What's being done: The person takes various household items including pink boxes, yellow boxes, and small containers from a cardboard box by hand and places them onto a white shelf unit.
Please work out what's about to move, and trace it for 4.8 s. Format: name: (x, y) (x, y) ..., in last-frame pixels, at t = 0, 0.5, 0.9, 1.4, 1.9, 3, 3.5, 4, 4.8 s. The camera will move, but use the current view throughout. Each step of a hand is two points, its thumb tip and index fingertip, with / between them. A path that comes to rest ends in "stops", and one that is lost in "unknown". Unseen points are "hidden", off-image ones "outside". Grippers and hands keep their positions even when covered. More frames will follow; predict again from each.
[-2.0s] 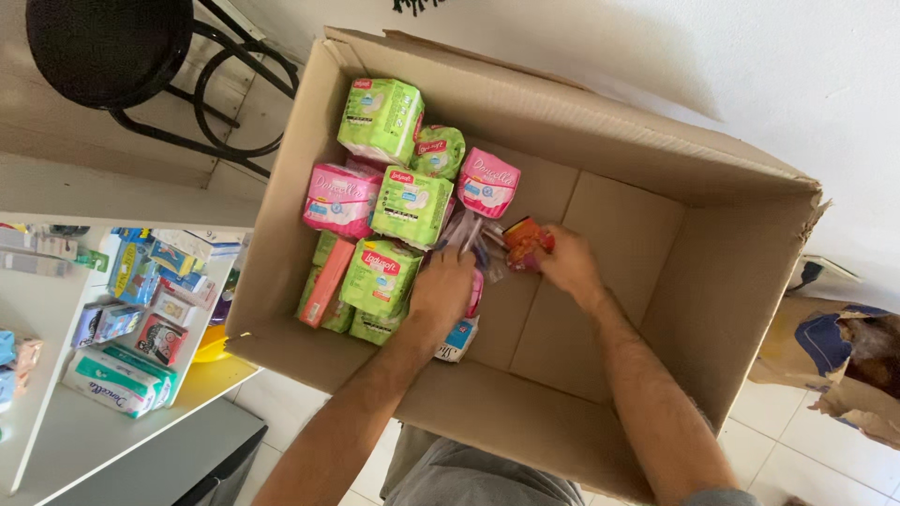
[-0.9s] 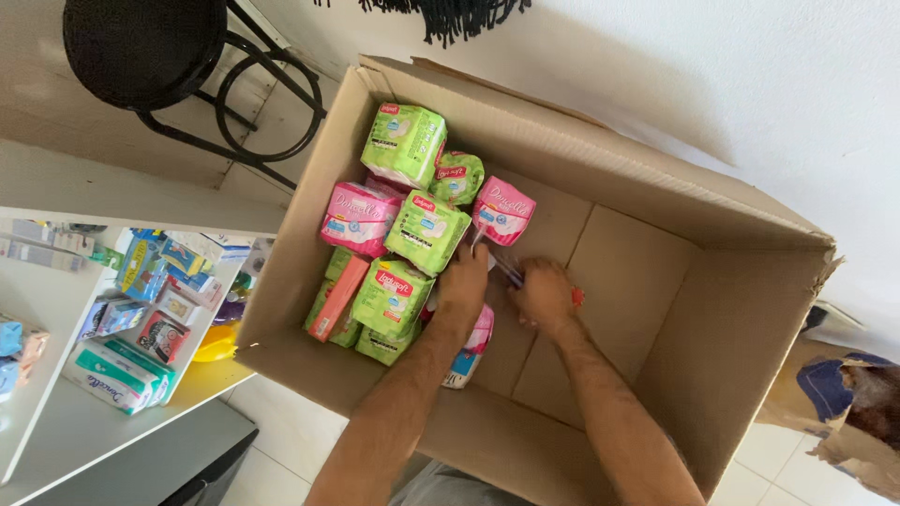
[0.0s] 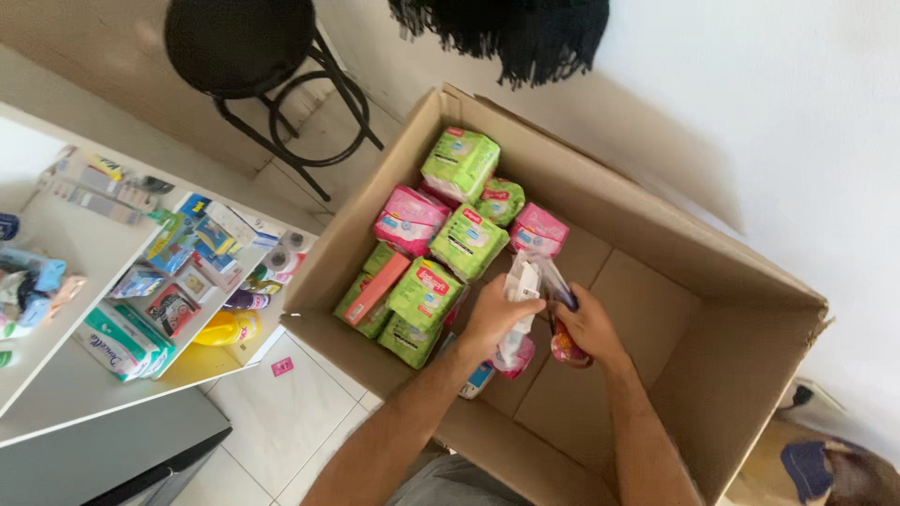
red-orange flat sachet: (567, 346) (524, 350) (455, 372) (368, 400) (265, 453) outside outside outside outside
bunch of clear plastic packets: (530, 292) (490, 287) (406, 290) (293, 351) (146, 450) outside outside outside outside
left hand: (548, 308)/(531, 292) (512, 290)/(493, 276) (423, 293)/(434, 299) (288, 353)/(291, 366) (125, 430)/(128, 416) outside outside outside outside
right hand: (551, 305)/(559, 304) (506, 300)/(512, 292) (431, 308)/(434, 302) (347, 350)/(332, 329) (233, 426)/(211, 398) outside outside outside outside

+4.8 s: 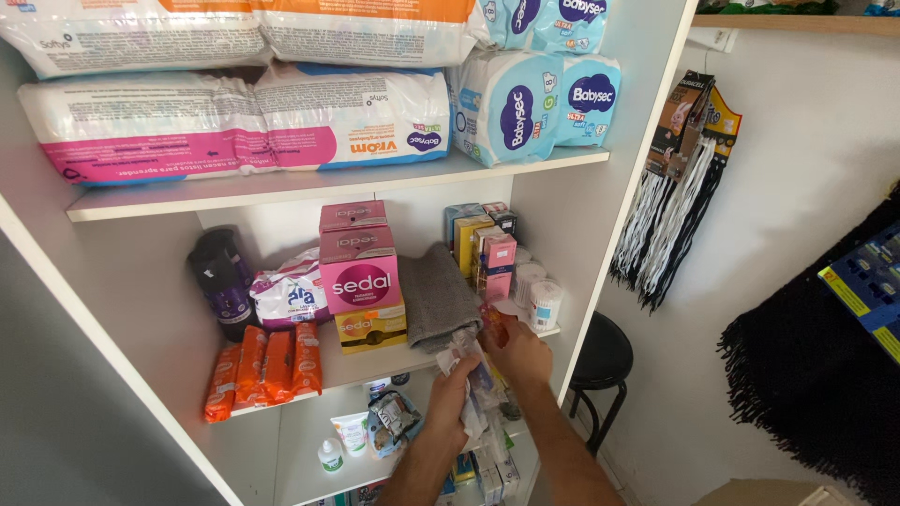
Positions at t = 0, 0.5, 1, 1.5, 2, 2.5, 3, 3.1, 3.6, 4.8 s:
bunch of clear plastic packets: (471, 377) (477, 379) (490, 361) (471, 304) (441, 273) (439, 280) (437, 277) (437, 276) (436, 287) (439, 276)
left hand: (478, 354)/(480, 352) (484, 356)/(485, 356) (495, 339)/(495, 339) (488, 298)/(447, 278) (445, 264)/(420, 254) (423, 284)/(405, 260) (426, 284)/(426, 266) (431, 284)/(426, 268) (433, 325)/(427, 304) (439, 283)/(437, 271)
right hand: (485, 333)/(503, 324) (497, 349)/(499, 326) (522, 348)/(507, 339) (478, 321)/(474, 303) (449, 286)/(452, 271) (451, 288)/(453, 283) (447, 280)/(452, 283) (447, 281)/(455, 280) (458, 312)/(465, 292) (443, 298)/(446, 272)

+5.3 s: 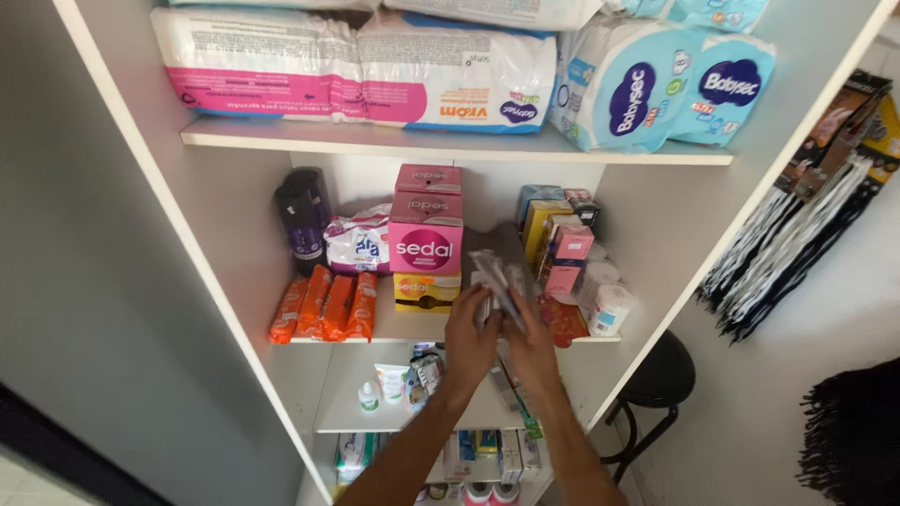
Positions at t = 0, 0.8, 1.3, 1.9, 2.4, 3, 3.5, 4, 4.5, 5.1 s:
bunch of clear plastic packets: (496, 288) (331, 287) (335, 285) (330, 278) (324, 282) (346, 301) (337, 308) stops
left hand: (495, 309)/(486, 287) (334, 301)/(322, 280) (334, 293)/(326, 278) (332, 284)/(330, 275) (330, 286)/(335, 273) (339, 294)/(340, 280) (458, 394)/(461, 370) outside outside outside
right hand: (508, 318)/(509, 286) (340, 305)/(348, 276) (343, 302)/(357, 293) (340, 294)/(351, 287) (336, 291)/(336, 277) (373, 300)/(369, 279) (466, 387)/(466, 366) outside outside outside

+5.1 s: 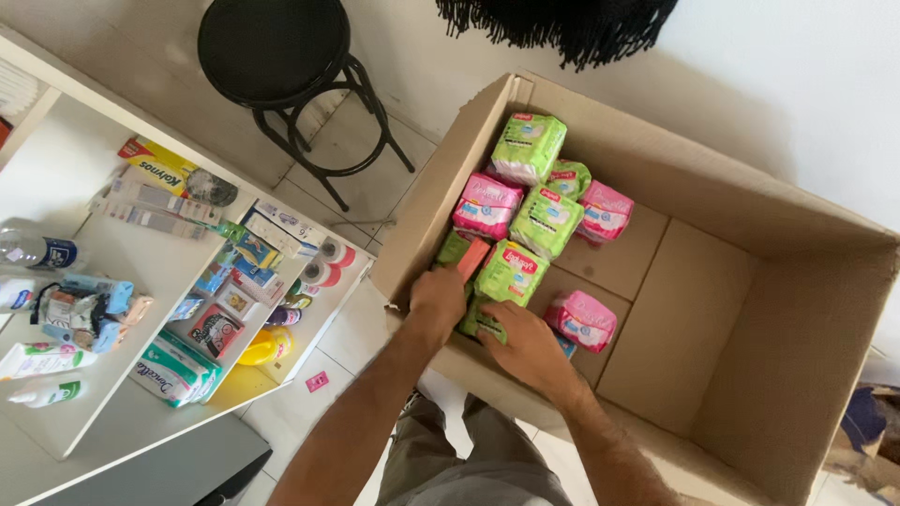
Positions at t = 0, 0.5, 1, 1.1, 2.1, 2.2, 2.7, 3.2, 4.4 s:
tall red box: (470, 261) (468, 266) (466, 265) (445, 261) outside outside outside outside outside
left hand: (454, 290)/(447, 284) (470, 294)/(455, 282) (461, 316)/(451, 269) (440, 322)/(429, 275) outside outside outside outside outside
right hand: (484, 335)/(481, 309) (490, 300)/(493, 268) (479, 299)/(473, 265) (458, 298)/(453, 257) (78, 278)/(64, 231) (63, 267)/(50, 219) (54, 217)/(42, 173) (33, 209)/outside (75, 208)/(11, 165)

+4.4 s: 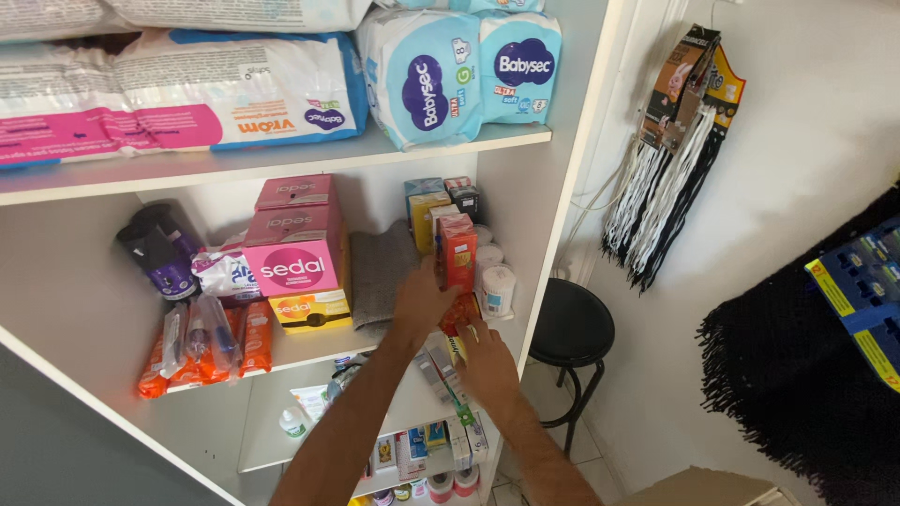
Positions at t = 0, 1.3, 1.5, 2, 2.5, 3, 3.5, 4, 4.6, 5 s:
left hand: (461, 284)/(440, 261) (462, 332)/(451, 309) (468, 347)/(461, 323) (484, 381)/(476, 350) (441, 437)/(434, 398) outside/(345, 482) (362, 500)/(358, 468) (378, 444)/(379, 435) stops
right hand: (459, 359)/(458, 325) (483, 348)/(481, 323) (489, 356)/(486, 332) (489, 378)/(491, 349) (443, 414)/(441, 385) outside/(378, 478) (386, 487)/(392, 460) (401, 422)/(401, 402) (402, 402)/(400, 396) (401, 394)/(401, 389)

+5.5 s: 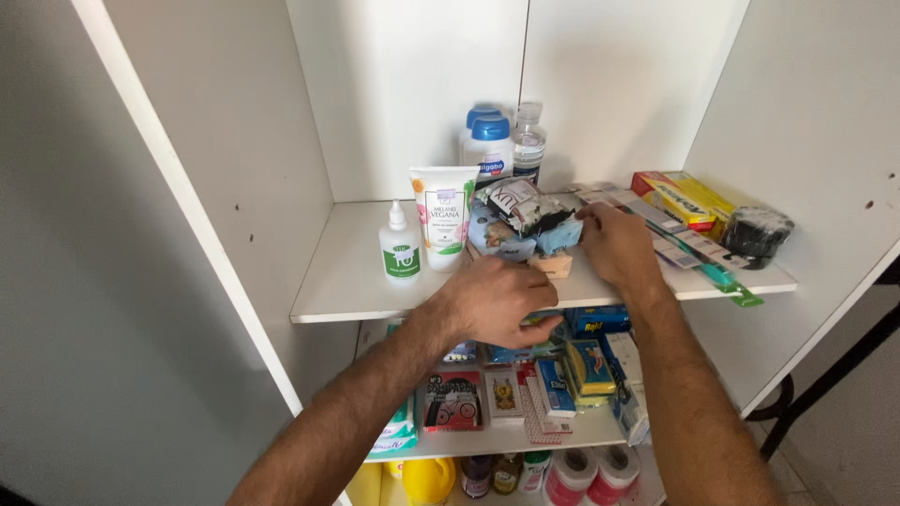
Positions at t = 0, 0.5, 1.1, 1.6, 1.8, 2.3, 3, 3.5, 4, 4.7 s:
small white dropper bottle with green label: (399, 247) (399, 247) (400, 239) (369, 193) (358, 184) (351, 172) stops
white cream tube with floral print: (443, 215) (443, 215) (443, 215) (443, 215) (443, 215) (443, 215) (432, 204) (342, 185) (388, 173) (388, 154)
left hand: (554, 321)/(545, 308) (509, 271)/(504, 270) (420, 272)/(381, 223) (380, 219)/(346, 191) (366, 202)/(339, 187) (356, 201)/(339, 185) (453, 250)/(416, 214) (361, 215)/(325, 199) (408, 210)/(369, 185) (404, 193)/(378, 186)
right hand: (588, 221)/(580, 217) (577, 225)/(568, 216) (579, 238)/(574, 218) (575, 235)/(571, 218) (577, 232)/(571, 216) (576, 232)/(569, 214) stops

